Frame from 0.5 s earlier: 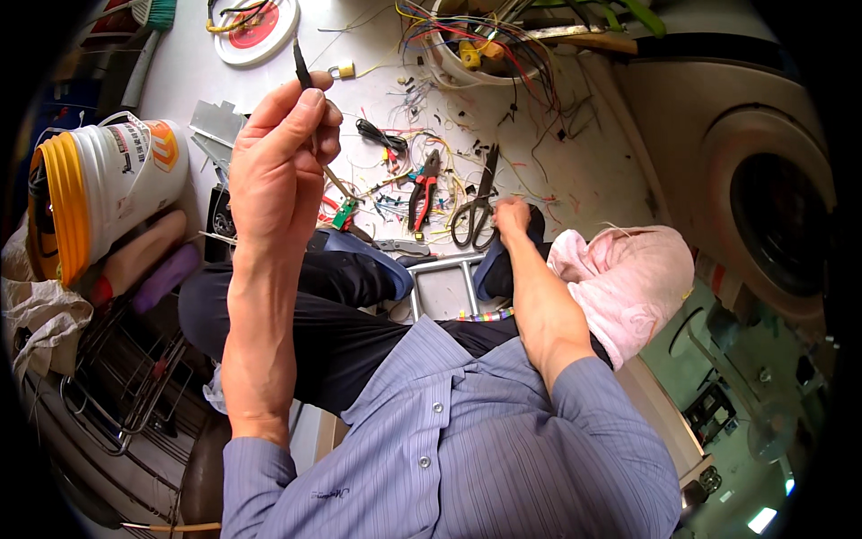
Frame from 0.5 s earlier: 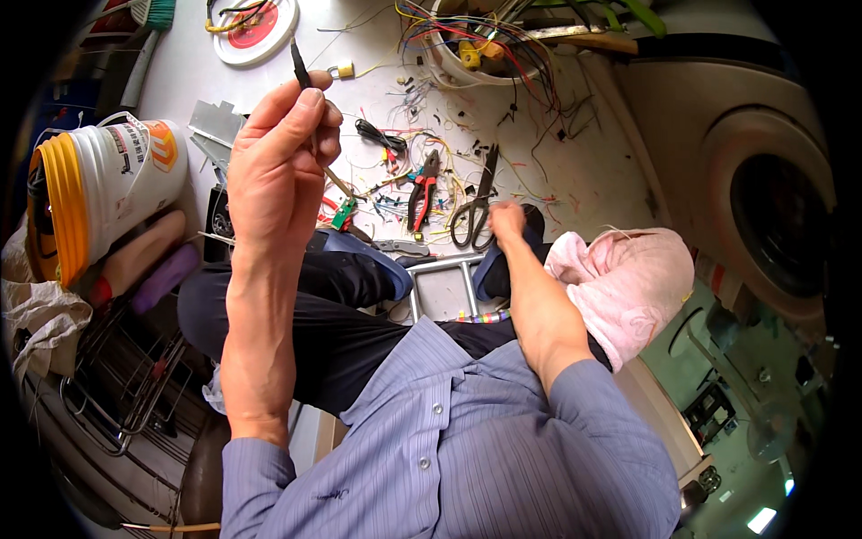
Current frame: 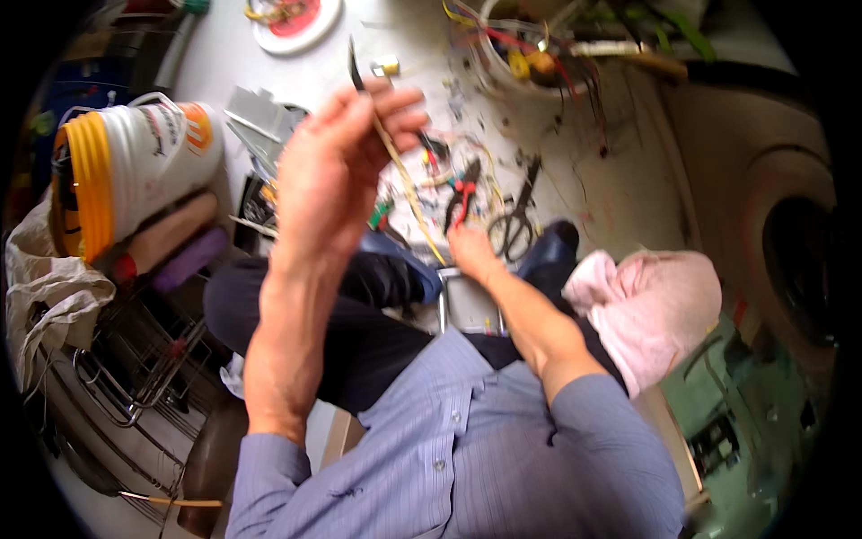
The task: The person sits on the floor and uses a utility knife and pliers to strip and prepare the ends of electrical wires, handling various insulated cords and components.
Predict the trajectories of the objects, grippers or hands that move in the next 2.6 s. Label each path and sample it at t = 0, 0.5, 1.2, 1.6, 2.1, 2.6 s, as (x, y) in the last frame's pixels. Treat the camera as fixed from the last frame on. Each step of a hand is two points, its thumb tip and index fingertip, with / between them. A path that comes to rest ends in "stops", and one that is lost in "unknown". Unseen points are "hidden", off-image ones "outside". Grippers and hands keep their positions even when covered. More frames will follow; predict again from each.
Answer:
yellowish wire with black end: (395, 155) (418, 173) (522, 256) (585, 313) (630, 354) (632, 331)
gray utility knife: (440, 268) (438, 271) (652, 329) (655, 446) (682, 465) (712, 430)
left hand: (365, 99)/(389, 88) (393, 130)/(409, 110) (540, 207)/(567, 204) (587, 305)/(594, 323) (625, 356)/(629, 362) (591, 348)/(591, 346)
right hand: (456, 242)/(458, 236) (450, 250)/(451, 248) (617, 208)/(616, 173) (619, 294)/(614, 277) (655, 342)/(649, 346) (684, 313)/(679, 318)

